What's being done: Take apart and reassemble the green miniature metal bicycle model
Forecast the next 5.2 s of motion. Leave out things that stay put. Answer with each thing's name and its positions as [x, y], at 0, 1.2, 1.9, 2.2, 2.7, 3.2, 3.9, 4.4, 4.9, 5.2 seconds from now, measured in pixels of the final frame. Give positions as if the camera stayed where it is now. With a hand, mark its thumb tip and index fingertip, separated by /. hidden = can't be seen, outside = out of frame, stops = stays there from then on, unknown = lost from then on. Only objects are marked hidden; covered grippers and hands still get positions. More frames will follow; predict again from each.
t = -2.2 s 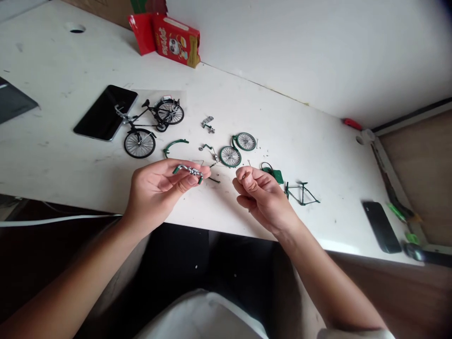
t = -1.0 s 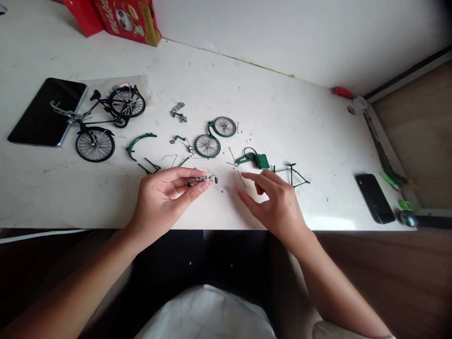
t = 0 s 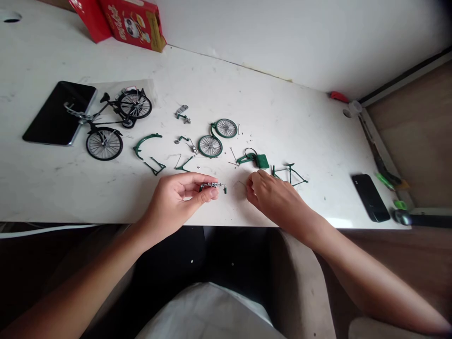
miniature silver handlebar with green grips: [213, 186] [213, 184] [213, 185] [213, 182] [206, 173] [218, 172] [238, 192] [233, 185] [232, 178] [229, 179]
left hand: [221, 192]/[217, 183] [217, 183]/[221, 184] [213, 182]/[216, 179] [210, 175]/[211, 176] [202, 168]/[203, 169] [219, 166]/[217, 169] [247, 187]/[237, 185] [238, 183]/[234, 178] [234, 179]/[233, 174] [233, 177]/[233, 176]
right hand: [252, 187]/[253, 191] [227, 183]/[224, 186] [220, 184]/[221, 185] [229, 173]/[227, 174] [228, 188]/[225, 190] [235, 170]/[233, 167] [245, 173]/[241, 169] [242, 171]/[238, 167] [238, 174]/[233, 171] [234, 174]/[229, 175]

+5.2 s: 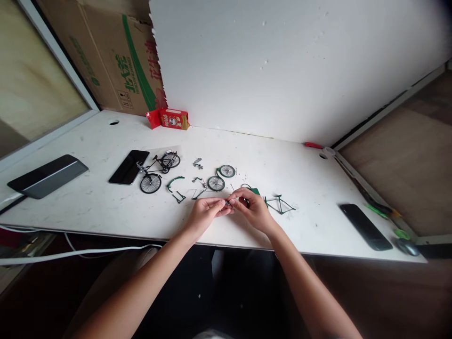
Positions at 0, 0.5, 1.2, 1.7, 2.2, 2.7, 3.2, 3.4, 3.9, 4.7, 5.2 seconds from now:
left hand: [230, 200]/[231, 202] [227, 198]/[229, 199] [229, 200]/[228, 197] [229, 200]/[229, 197] [229, 200]/[229, 197] [230, 202]/[230, 200] [233, 207]/[234, 205] [233, 208]/[235, 204] [231, 210]/[235, 204] [231, 212]/[237, 206] [232, 214]/[237, 207]
right hand: [231, 199]/[229, 201] [233, 202]/[230, 198] [231, 203]/[231, 204] [233, 204]/[232, 205] [233, 202]/[229, 202] [236, 206]/[235, 206] [233, 208]/[233, 208] [233, 208]/[233, 208] [234, 210]/[234, 209] [234, 210]/[237, 208] [235, 210]/[238, 209]

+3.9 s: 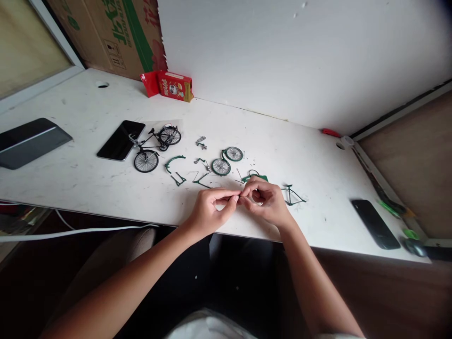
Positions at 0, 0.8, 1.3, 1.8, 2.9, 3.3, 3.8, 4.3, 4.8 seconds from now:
right hand: [242, 198]/[242, 197] [242, 199]/[246, 197] [243, 199]/[247, 198] [241, 195]/[240, 196] [242, 192]/[240, 194] [241, 196]/[237, 196] [241, 196]/[242, 198] [241, 192]/[242, 194] [250, 192]/[251, 194]

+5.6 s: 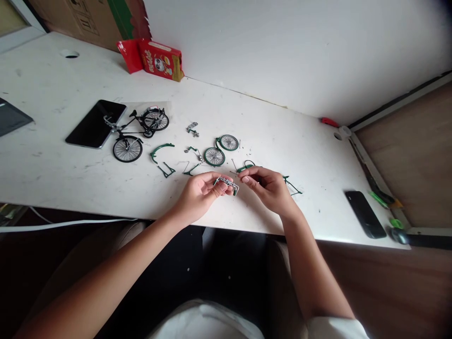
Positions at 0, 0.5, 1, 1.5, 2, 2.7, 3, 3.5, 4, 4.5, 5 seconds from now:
small black screwdriver: hidden hidden hidden hidden hidden hidden hidden hidden hidden [257, 180] [248, 168]
left hand: [233, 183]/[231, 182] [234, 185]/[233, 183] [234, 185]/[234, 189] [233, 184]/[234, 191] [234, 184]/[236, 190] [235, 186]/[235, 190] [232, 181]/[236, 182] [235, 185]/[237, 189] [238, 189]/[238, 195] [236, 194]/[236, 194] [232, 183]/[234, 185]
right hand: [242, 179]/[238, 176] [248, 175]/[247, 175] [236, 185]/[235, 181] [233, 182]/[232, 179] [234, 182]/[234, 180] [234, 183]/[232, 181] [232, 179]/[230, 176] [232, 182]/[229, 180] [232, 188]/[230, 183] [228, 188]/[236, 190] [220, 177]/[232, 177]

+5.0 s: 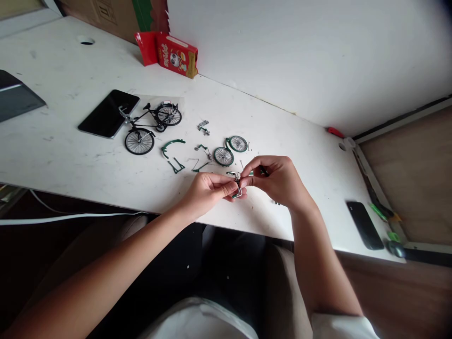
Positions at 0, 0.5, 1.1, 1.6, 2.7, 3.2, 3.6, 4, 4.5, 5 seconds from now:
small black screwdriver: [263, 170] [260, 170] [267, 165] [274, 162] [253, 173] [258, 174] [255, 180] [257, 184] [258, 185] [255, 189]
left hand: [246, 184]/[245, 186] [246, 182]/[245, 186] [238, 175]/[239, 177] [238, 177]/[239, 179] [240, 177]/[243, 181] [241, 179]/[242, 181] [241, 180]/[241, 181] [244, 183]/[242, 182] stops
right hand: [235, 177]/[244, 179] [237, 177]/[243, 176] [268, 166]/[259, 148] [274, 160]/[276, 154] [255, 173]/[260, 164] [253, 175]/[263, 164] [255, 179]/[261, 181] [259, 180]/[268, 192] [259, 184]/[263, 195] [257, 182]/[271, 204]

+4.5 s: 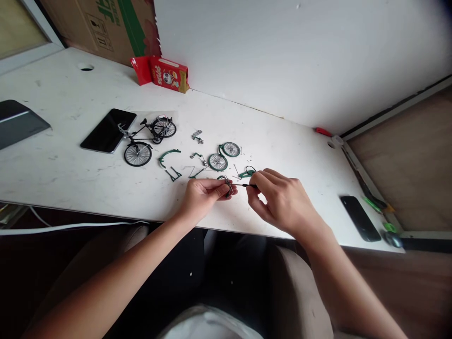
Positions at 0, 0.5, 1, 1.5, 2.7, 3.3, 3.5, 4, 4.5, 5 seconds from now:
small black screwdriver: [249, 186] [247, 189] [240, 187] [238, 187] [244, 194] stops
left hand: [235, 184]/[234, 183] [237, 186]/[234, 185] [235, 185]/[233, 183] [236, 185]/[233, 184] [239, 198]/[237, 194] [241, 199]/[237, 195] [240, 198]/[237, 198] [239, 197]/[238, 194] [236, 186]/[238, 194] [237, 185]/[238, 192]
right hand: [250, 185]/[255, 194] [247, 183]/[263, 203] [244, 188]/[252, 196] [243, 187]/[253, 199] [238, 194]/[255, 202] [240, 193]/[255, 202] [234, 195]/[254, 202] [240, 194]/[255, 203] stops

